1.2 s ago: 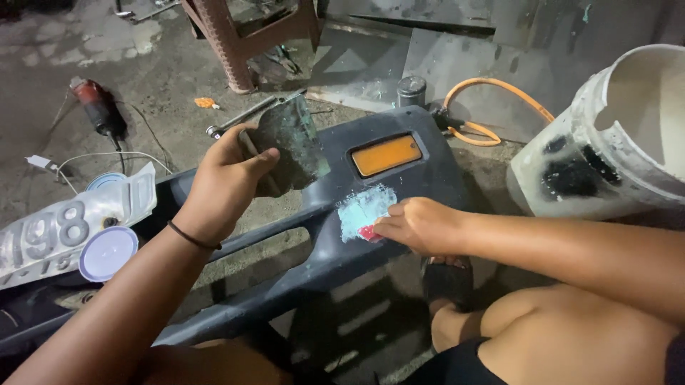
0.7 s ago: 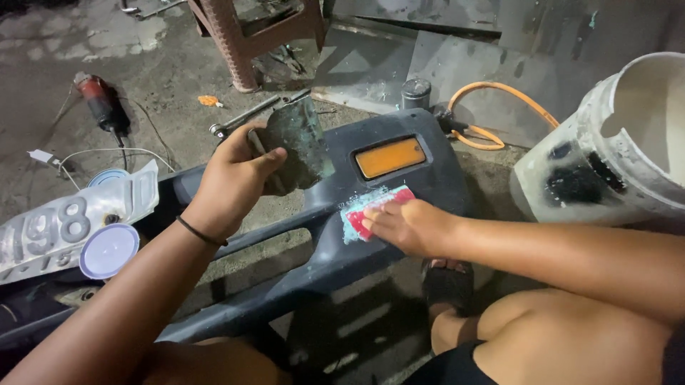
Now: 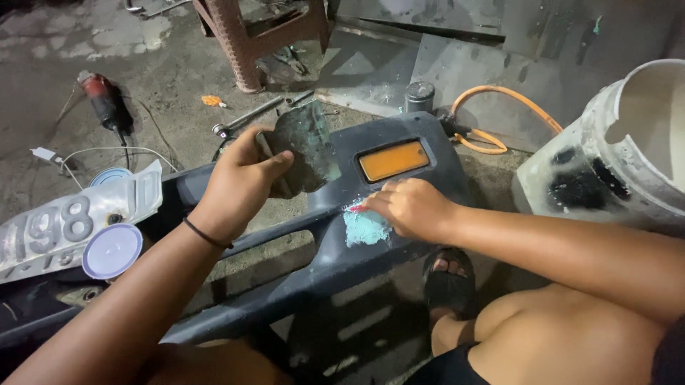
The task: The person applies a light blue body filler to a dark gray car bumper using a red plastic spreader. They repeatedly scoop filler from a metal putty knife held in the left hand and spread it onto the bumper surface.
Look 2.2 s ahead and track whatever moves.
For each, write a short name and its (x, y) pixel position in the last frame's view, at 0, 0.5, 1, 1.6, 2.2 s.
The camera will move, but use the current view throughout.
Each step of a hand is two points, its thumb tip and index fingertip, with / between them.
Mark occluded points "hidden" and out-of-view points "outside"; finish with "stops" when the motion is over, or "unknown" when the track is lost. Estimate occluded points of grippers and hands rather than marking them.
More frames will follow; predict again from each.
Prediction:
red plastic spreader: (363, 209) (371, 239) (374, 214) (378, 201) (374, 245)
right hand: (375, 207)/(366, 205) (392, 236)/(380, 237) (395, 224)/(376, 216) (396, 206)/(379, 198) (409, 243)/(381, 242)

